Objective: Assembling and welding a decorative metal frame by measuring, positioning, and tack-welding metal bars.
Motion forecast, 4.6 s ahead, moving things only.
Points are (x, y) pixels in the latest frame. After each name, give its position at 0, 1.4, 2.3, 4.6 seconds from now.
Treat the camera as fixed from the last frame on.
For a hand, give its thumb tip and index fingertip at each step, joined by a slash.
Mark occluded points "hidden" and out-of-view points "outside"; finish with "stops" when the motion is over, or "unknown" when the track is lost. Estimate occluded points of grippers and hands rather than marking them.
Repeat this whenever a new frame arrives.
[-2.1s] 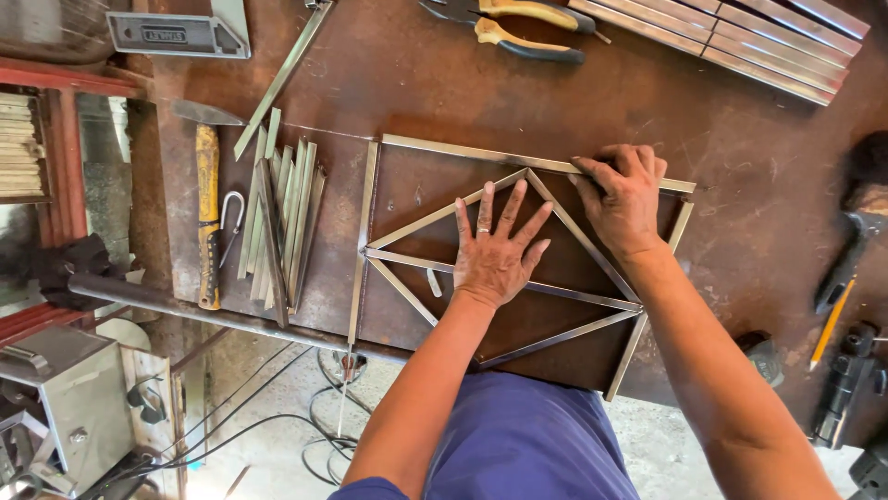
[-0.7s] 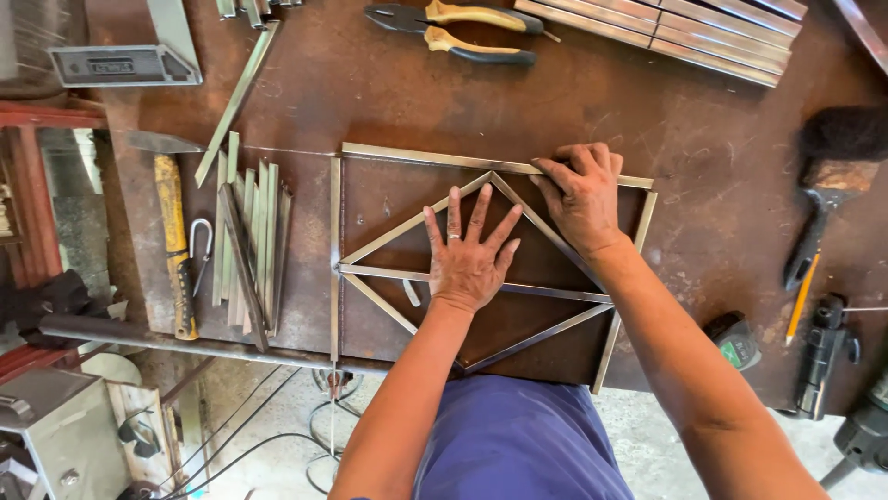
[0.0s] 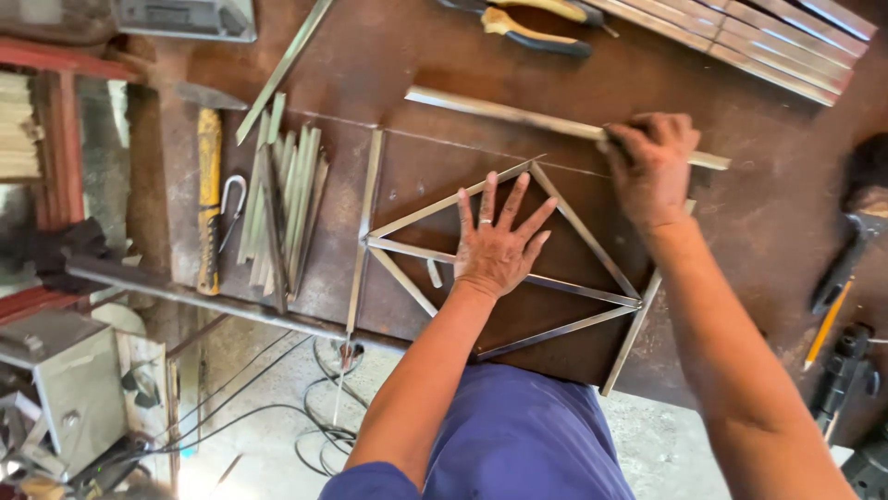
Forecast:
long square metal bar: (566, 128) (622, 146) (622, 146) hidden
black electrode holder with welding rod: (841, 378) (823, 372) outside hidden
left hand: (547, 234)/(557, 200) (398, 360)/(372, 348) outside (184, 426)/(187, 421)
right hand: (604, 148)/(606, 132) (791, 404)/(826, 415) (690, 469)/(711, 474) (344, 479)/(353, 455)

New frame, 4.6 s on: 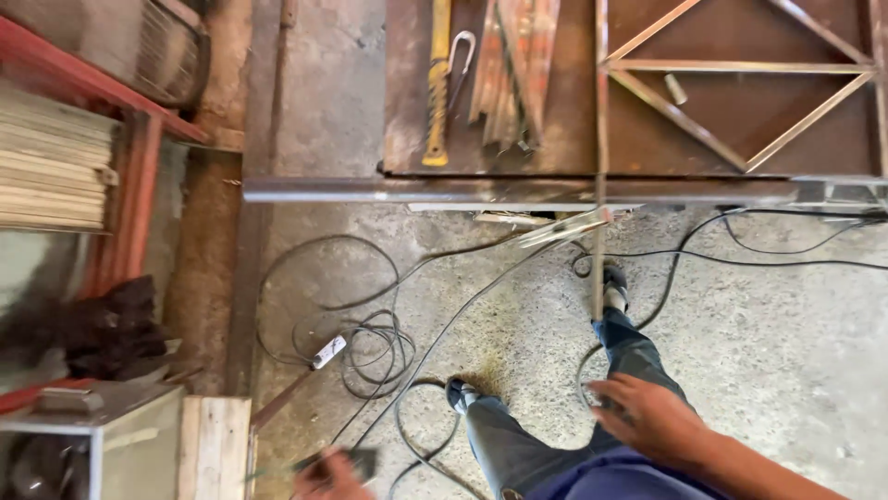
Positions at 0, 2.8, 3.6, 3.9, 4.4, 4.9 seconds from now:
black electrode holder with welding rod: hidden outside outside outside (769, 128) (749, 116)
left hand: (360, 442)/(355, 443) (757, 113)/(700, 84) (699, 109)/(660, 80) (696, 112)/(665, 84) (679, 130)/(655, 101) (662, 134)/(655, 96)
right hand: (601, 416)/(593, 388) outside outside outside (816, 154)/(783, 119) (791, 138)/(761, 110)

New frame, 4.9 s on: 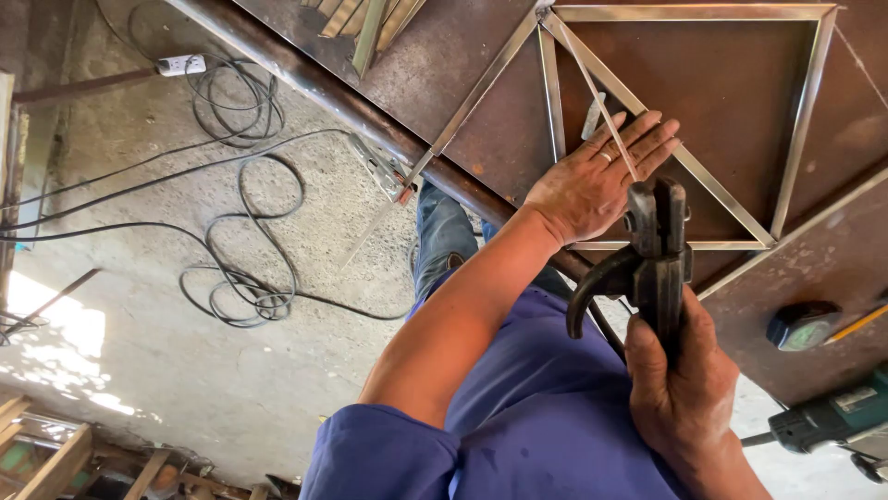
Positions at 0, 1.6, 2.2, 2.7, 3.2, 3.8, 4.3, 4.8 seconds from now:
black electrode holder with welding rod: (659, 271) (642, 258) (647, 263) (645, 263) (665, 271) (769, 419) (731, 466) (694, 453)
left hand: (630, 178)/(674, 132) (642, 186)/(674, 130) (644, 192)/(673, 136) (640, 192)/(672, 134) (643, 189)/(667, 138) (635, 194)/(658, 149) unknown
right hand: (642, 330)/(668, 280) (633, 321)/(662, 271) (635, 321)/(659, 273) (635, 321)/(660, 270) (647, 331)/(667, 293) (717, 452)/(733, 433) (692, 481)/(708, 470) (658, 473)/(678, 459)

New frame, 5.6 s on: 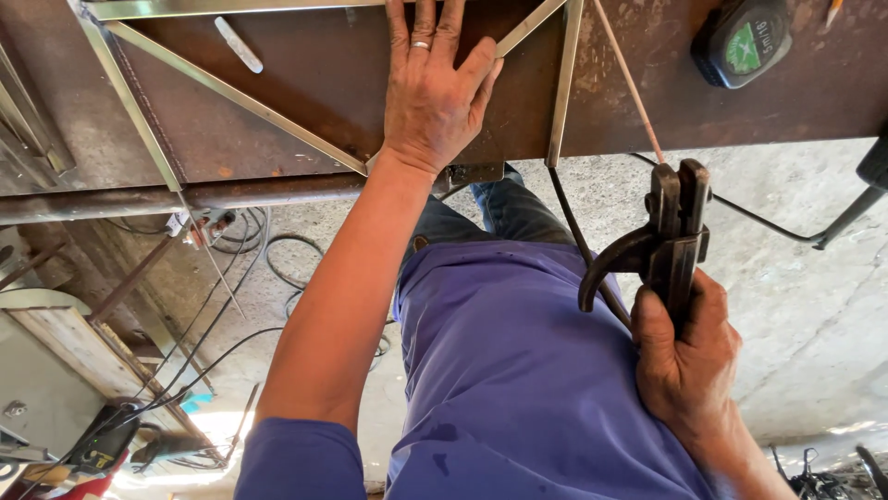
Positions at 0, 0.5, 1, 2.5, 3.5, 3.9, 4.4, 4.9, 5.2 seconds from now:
black electrode holder with welding rod: (673, 247) (657, 240) (650, 235) (650, 228) (650, 227) (648, 226) (652, 224) (647, 223) (645, 221)
right hand: (652, 299)/(676, 265) (641, 292)/(668, 256) (634, 286)/(661, 250) (637, 280)/(661, 241) (638, 282)/(661, 241) (638, 280)/(659, 239) (638, 280)/(659, 242) (635, 282)/(651, 244) (634, 275)/(651, 239)

